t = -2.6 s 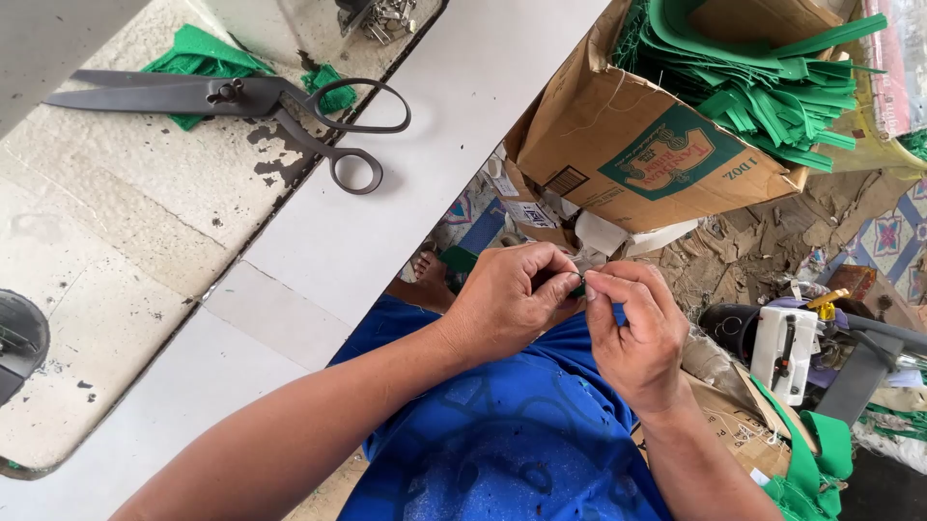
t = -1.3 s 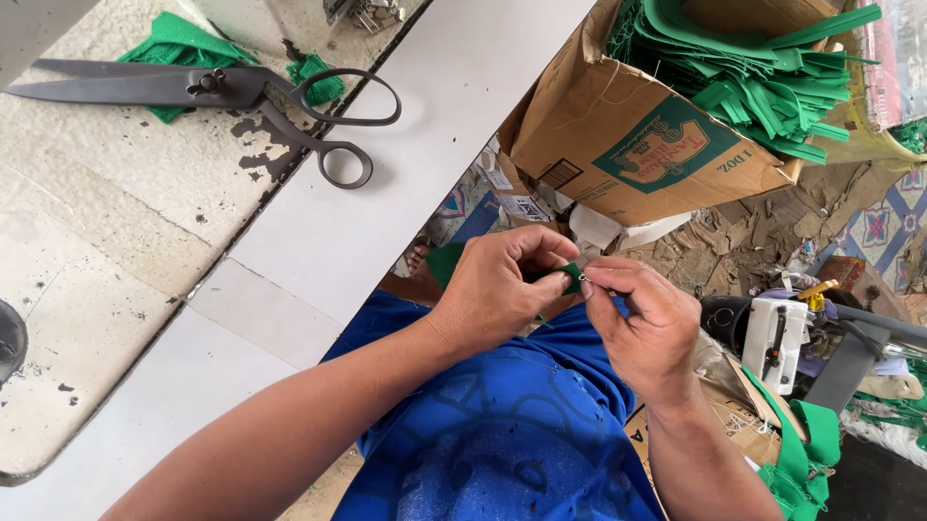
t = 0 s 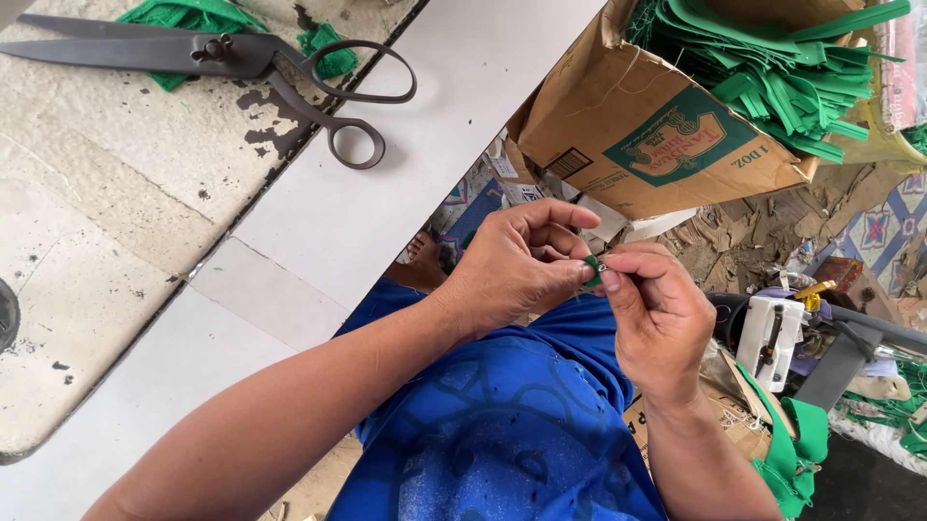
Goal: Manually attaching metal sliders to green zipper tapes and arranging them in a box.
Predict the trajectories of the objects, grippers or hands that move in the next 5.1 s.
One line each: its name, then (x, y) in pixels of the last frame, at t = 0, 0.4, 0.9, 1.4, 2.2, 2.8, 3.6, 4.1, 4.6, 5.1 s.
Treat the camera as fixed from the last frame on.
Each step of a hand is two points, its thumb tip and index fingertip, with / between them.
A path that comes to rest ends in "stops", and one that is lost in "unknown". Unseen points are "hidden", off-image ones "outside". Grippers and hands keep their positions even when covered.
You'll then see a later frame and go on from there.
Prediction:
green fabric panel with zipper tape: (591, 269) (590, 269) (593, 269) (584, 267) (577, 268) (579, 265) hidden hidden (569, 292) (569, 275)
small metal zipper slider: (601, 268) (596, 270) (603, 266) (599, 266) (595, 266) (592, 266) hidden hidden (570, 281) (573, 285)
left hand: (591, 268)/(594, 223) (586, 272)/(590, 216) (597, 281)/(601, 213) (586, 274)/(596, 215) (566, 274)/(578, 233) (571, 267)/(583, 237) (521, 274)/(523, 241) (538, 294)/(542, 283) (560, 285)/(557, 275) (566, 275)/(564, 276)
right hand: (609, 267)/(613, 261) (606, 269)/(608, 267) (611, 263)/(609, 262) (606, 266)/(611, 263) (596, 270)/(588, 268) (599, 272)/(596, 265) (581, 314)/(568, 289) (544, 322)/(541, 307) (585, 286)/(585, 280) (589, 277)/(577, 282)

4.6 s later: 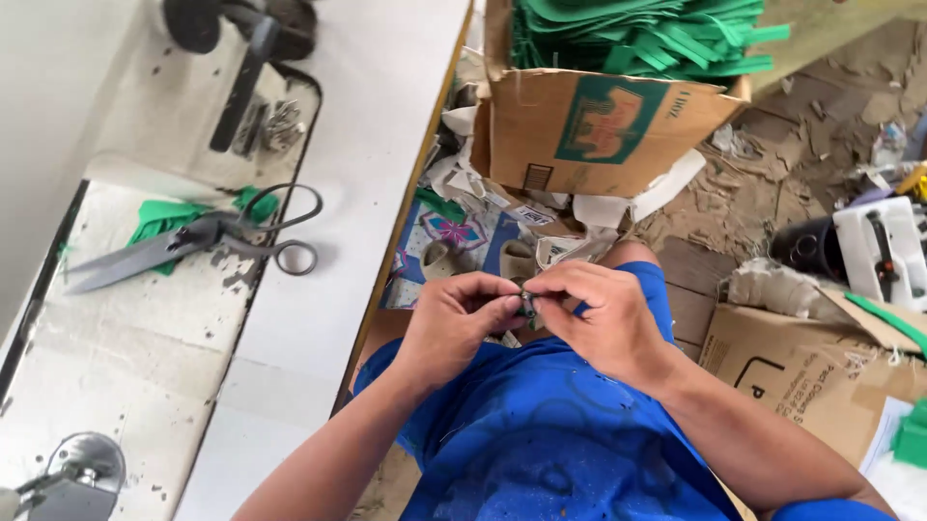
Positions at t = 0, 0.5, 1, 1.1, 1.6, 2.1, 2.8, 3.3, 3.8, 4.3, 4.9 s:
left hand: (520, 302)/(519, 293) (522, 292)/(525, 292) (522, 299)/(523, 295) (524, 297)/(526, 298) (529, 304)/(532, 295) (526, 301)/(529, 279) (517, 299)/(526, 282) (516, 283)/(516, 276) (514, 280)/(514, 277) (522, 293)/(521, 290) (524, 300)/(531, 284)
right hand: (535, 297)/(528, 292) (534, 288)/(520, 297) (534, 295)/(532, 298) (533, 300)/(532, 302) (535, 302)/(529, 299) (536, 293)/(530, 294) (537, 295)/(541, 266) (528, 317)/(532, 265) (531, 287)/(533, 290) (534, 288)/(536, 285) (544, 295)/(542, 293)

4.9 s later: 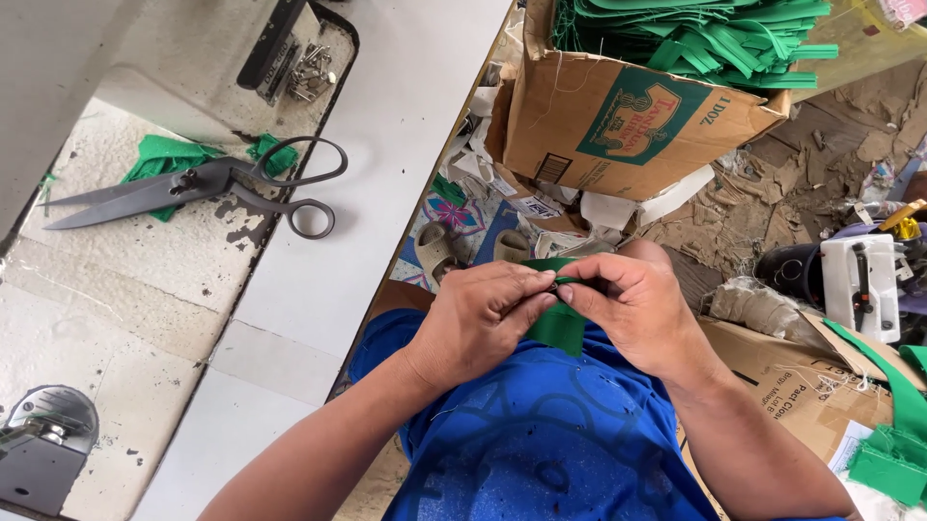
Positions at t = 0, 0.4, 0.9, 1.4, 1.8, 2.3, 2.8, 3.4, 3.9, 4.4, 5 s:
green fabric panel with zipper tape: (558, 311) (557, 317) (553, 308) (544, 320) (546, 316) (550, 294) (554, 282) (555, 273) (555, 274) (535, 293) (534, 288)
small metal zipper slider: (553, 288) (552, 296) (549, 308) (547, 320) (544, 314) (550, 308) hidden hidden hidden hidden hidden
left hand: (549, 294)/(559, 278) (545, 303)/(558, 287) (531, 304)/(540, 304) (544, 320)/(544, 318) (540, 309)/(536, 312) (542, 305)/(547, 304) (545, 289)/(551, 288) (541, 270)/(541, 278) (546, 272)/(546, 275) (541, 264)/(543, 269) (530, 272)/(533, 267)
right hand: (565, 290)/(562, 288) (557, 308)/(555, 296) (543, 324)/(543, 287) (555, 336)/(527, 288) (548, 326)/(533, 266) (549, 323)/(534, 270) (554, 298)/(553, 255) (551, 283)/(564, 253) (540, 287)/(551, 265) (536, 286)/(546, 274) (529, 284)/(541, 274)

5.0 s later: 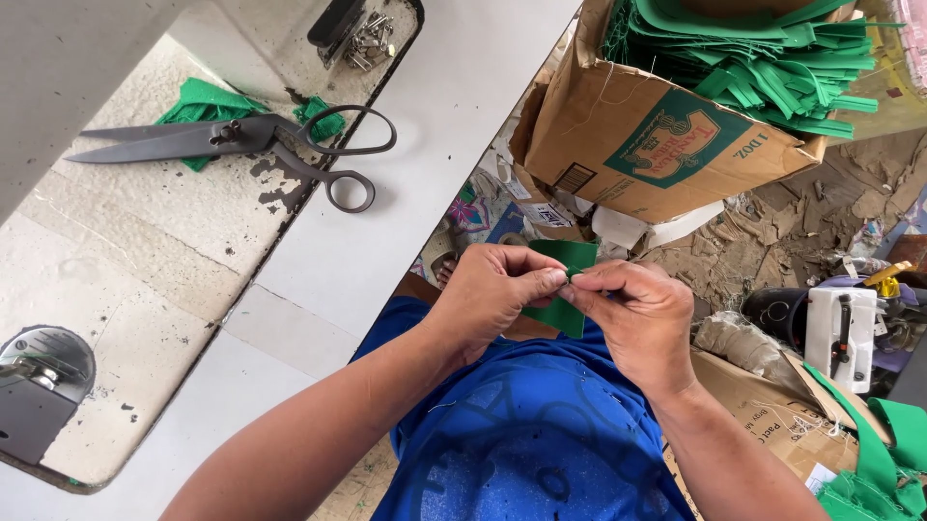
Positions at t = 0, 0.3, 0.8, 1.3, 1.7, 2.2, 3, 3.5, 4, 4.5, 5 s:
green fabric panel with zipper tape: (562, 294) (570, 291) (568, 300) (555, 308) (564, 308) (569, 291) (575, 294) (572, 292) (569, 260) (581, 291) (581, 286)
left hand: (563, 277)/(564, 273) (570, 281)/(570, 274) (559, 290)/(564, 286) (560, 290)/(565, 286) (567, 284)/(567, 283) (583, 297)/(583, 281) (572, 284)/(577, 284) (563, 284)/(577, 279) (577, 276)/(580, 276) (579, 279)/(584, 284) (574, 287)/(576, 289)
right hand: (556, 290)/(570, 282) (570, 291)/(591, 266) (557, 306)/(580, 263) (571, 303)/(570, 302) (579, 291)/(580, 301) (587, 281)/(587, 285) (591, 294)/(590, 302) (581, 282)/(584, 295) (587, 282)/(589, 273) (596, 284)/(587, 291) (600, 289)/(588, 285)

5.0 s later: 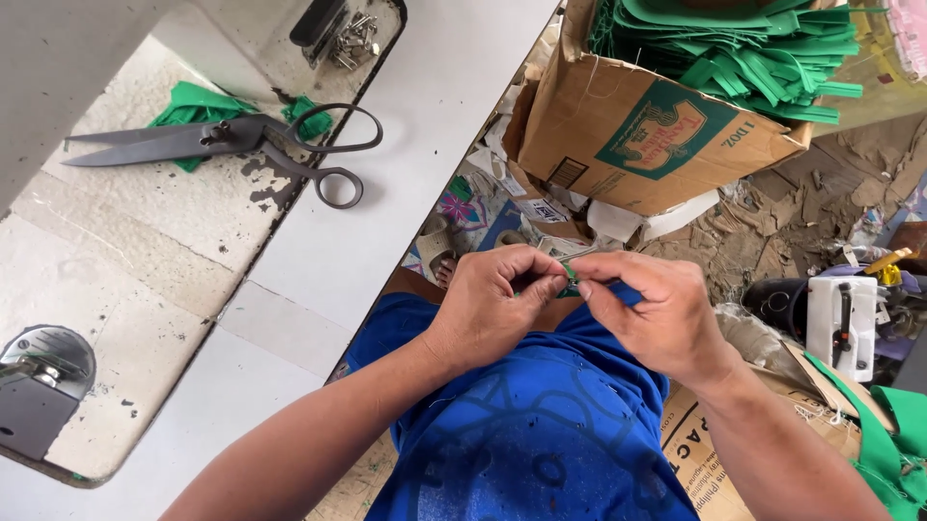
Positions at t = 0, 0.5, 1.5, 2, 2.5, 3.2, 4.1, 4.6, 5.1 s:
green fabric panel with zipper tape: (568, 276) (519, 274) (543, 233) (557, 239) (537, 232) (570, 254) (567, 272) (552, 295) (532, 237)
left hand: (561, 277)/(563, 280) (556, 256)/(559, 259) (540, 274)/(550, 274) (530, 262)/(532, 262) (521, 280)/(536, 259) (560, 273)/(566, 281) (562, 268)/(568, 266) (560, 277)/(558, 284) (549, 263)/(552, 268)
right hand: (587, 279)/(574, 275) (562, 284)/(562, 279) (545, 279)/(546, 289) (529, 268)/(539, 277) (540, 278)/(549, 298) (586, 281)/(580, 262) (584, 265)/(574, 261) (580, 271)/(566, 267) (557, 271)/(553, 274)

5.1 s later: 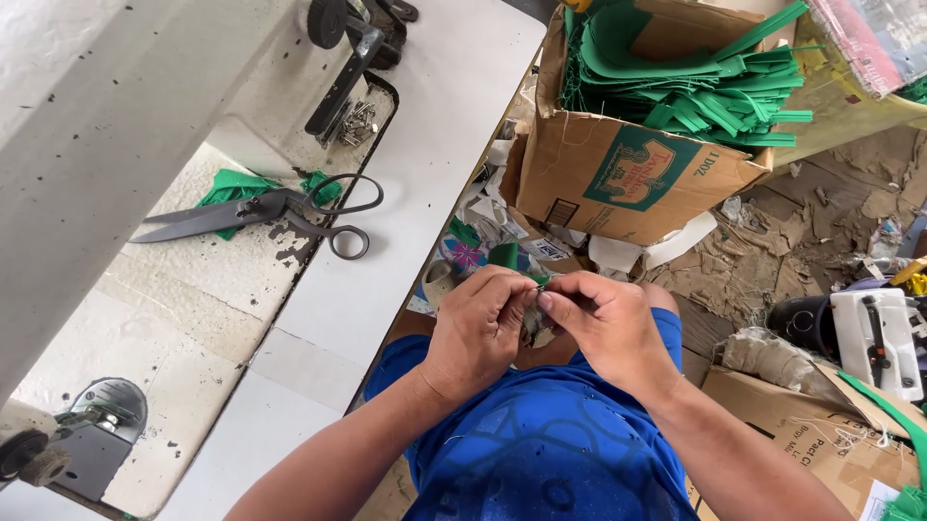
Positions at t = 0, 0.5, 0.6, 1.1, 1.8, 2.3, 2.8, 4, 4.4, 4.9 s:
green fabric panel with zipper tape: (516, 266) (532, 269) (533, 270) (553, 295) (552, 323) (391, 512) (214, 516) outside outside outside
small metal zipper slider: hidden hidden hidden hidden hidden (460, 350) (333, 408) (324, 397) hidden hidden
left hand: (529, 286)/(534, 291) (542, 304)/(542, 302) (538, 302)/(538, 293) (546, 310)/(544, 278) (578, 356)/(572, 274) outside/(368, 462) (264, 480)/(201, 449) (332, 402)/(329, 415) (322, 418)/(324, 412) (313, 407)/(290, 375)
right hand: (543, 295)/(541, 299) (542, 302)/(542, 319) (534, 309)/(533, 321) (556, 309)/(561, 325) (580, 311)/(573, 307) (464, 334)/(456, 333) (388, 396)/(377, 388) (355, 397)/(339, 391) (358, 413)/(324, 414) (354, 416)/(313, 411)

